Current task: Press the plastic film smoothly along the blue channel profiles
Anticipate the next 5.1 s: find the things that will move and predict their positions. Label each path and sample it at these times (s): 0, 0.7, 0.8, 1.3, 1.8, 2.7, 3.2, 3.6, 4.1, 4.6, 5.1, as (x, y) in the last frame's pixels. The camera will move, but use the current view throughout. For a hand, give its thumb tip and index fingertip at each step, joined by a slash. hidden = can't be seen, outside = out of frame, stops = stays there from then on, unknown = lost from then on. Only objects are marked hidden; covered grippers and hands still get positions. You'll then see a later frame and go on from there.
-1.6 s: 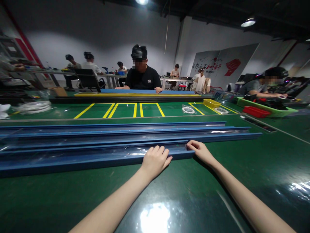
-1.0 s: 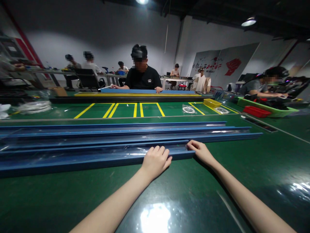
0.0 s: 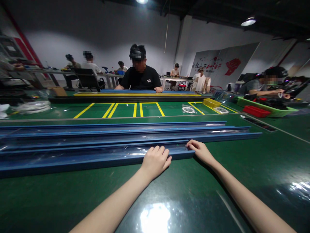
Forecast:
long blue channel profile with plastic film: (97, 160) (97, 160) (96, 160) (96, 160) (96, 160) (95, 159) (94, 160) (94, 160) (94, 159) (87, 160) (79, 162)
left hand: (170, 157)/(165, 156) (171, 156)/(165, 155) (171, 156)/(165, 155) (171, 156)/(165, 155) (171, 156)/(165, 155) (171, 157)/(166, 155) (171, 156)/(165, 155) (170, 156)/(165, 155) (170, 156)/(165, 156) (161, 159)/(166, 152) (131, 161)/(129, 154)
right hand: (189, 145)/(187, 148) (189, 145)/(187, 148) (189, 145)/(187, 148) (189, 145)/(187, 148) (193, 140)/(190, 142) (184, 151)/(181, 149) (193, 145)/(189, 140) (187, 150)/(183, 146) (176, 150)/(176, 155) (170, 143)/(171, 147) (162, 144)/(165, 152)

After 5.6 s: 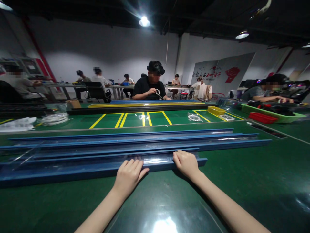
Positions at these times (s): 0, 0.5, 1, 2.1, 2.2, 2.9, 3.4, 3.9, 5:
long blue channel profile with plastic film: (105, 169) (105, 168) (104, 168) (104, 168) (104, 168) (100, 169) (98, 169) (104, 170) (118, 168)
left hand: (147, 168)/(141, 168) (148, 168)/(140, 169) (147, 169)/(141, 165) (147, 168)/(139, 169) (147, 168)/(139, 169) (146, 167)/(140, 168) (145, 166)/(140, 168) (146, 170)/(147, 164) (149, 170)/(141, 170)
right hand: (175, 153)/(177, 160) (175, 153)/(177, 161) (174, 154)/(177, 161) (174, 154)/(177, 161) (174, 154)/(177, 161) (163, 156)/(168, 163) (150, 155)/(155, 161) (161, 156)/(166, 162) (177, 153)/(181, 162)

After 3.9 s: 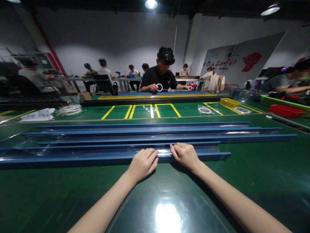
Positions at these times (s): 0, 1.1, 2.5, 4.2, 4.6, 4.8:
long blue channel profile with plastic film: (118, 157) (131, 156) stops
left hand: (157, 159)/(158, 154) (160, 159)/(152, 159) stops
right hand: (172, 146)/(176, 153) (187, 145)/(191, 153) stops

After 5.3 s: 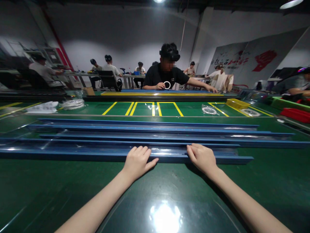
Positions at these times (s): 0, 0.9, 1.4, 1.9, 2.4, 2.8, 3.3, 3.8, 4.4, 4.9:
long blue channel profile with plastic film: (129, 153) (129, 154) (127, 154) (124, 154) (121, 153) (121, 154) (137, 154) (135, 154) (140, 154) (143, 154)
left hand: (156, 158)/(148, 157) (157, 158)/(148, 157) (157, 158)/(148, 157) (157, 158)/(149, 156) (155, 158)/(150, 155) (154, 158)/(153, 150) (156, 158)/(151, 148) (156, 158)/(148, 156) stops
right hand: (188, 147)/(191, 156) (188, 146)/(191, 155) (188, 147)/(191, 155) (186, 146)/(190, 156) (165, 145)/(169, 152) (164, 145)/(169, 151) (195, 142)/(199, 151) (191, 142)/(195, 150) (180, 144)/(185, 154) (180, 144)/(185, 155)

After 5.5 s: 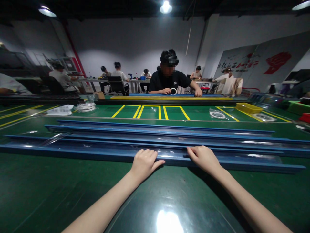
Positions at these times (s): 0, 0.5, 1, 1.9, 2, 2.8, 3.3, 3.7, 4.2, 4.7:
left hand: (164, 161)/(154, 160) (164, 161)/(156, 158) (164, 161)/(160, 156) (164, 161)/(160, 153) (164, 161)/(160, 153) (163, 161)/(158, 155) (164, 162)/(160, 155) (163, 162)/(160, 156) (163, 161)/(157, 159) (161, 160)/(158, 156)
right hand: (187, 147)/(192, 160) (187, 147)/(192, 158) (187, 148)/(190, 159) (186, 148)/(191, 159) (186, 148)/(190, 159) (186, 148)/(189, 158) (186, 150)/(186, 158) (185, 151)/(184, 157) (186, 150)/(189, 160) (187, 150)/(189, 157)

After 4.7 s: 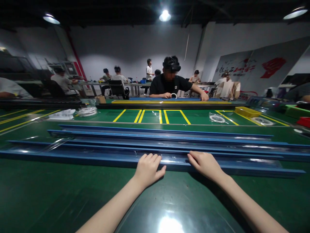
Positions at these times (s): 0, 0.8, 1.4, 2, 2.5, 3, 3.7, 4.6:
long blue channel profile with plastic film: (150, 162) (145, 161) (145, 161) (160, 162) stops
right hand: (189, 155)/(191, 162) (172, 153)/(174, 160) (171, 154)/(175, 160) (205, 155)/(209, 163) (199, 153)/(204, 163) (191, 152)/(196, 163) stops

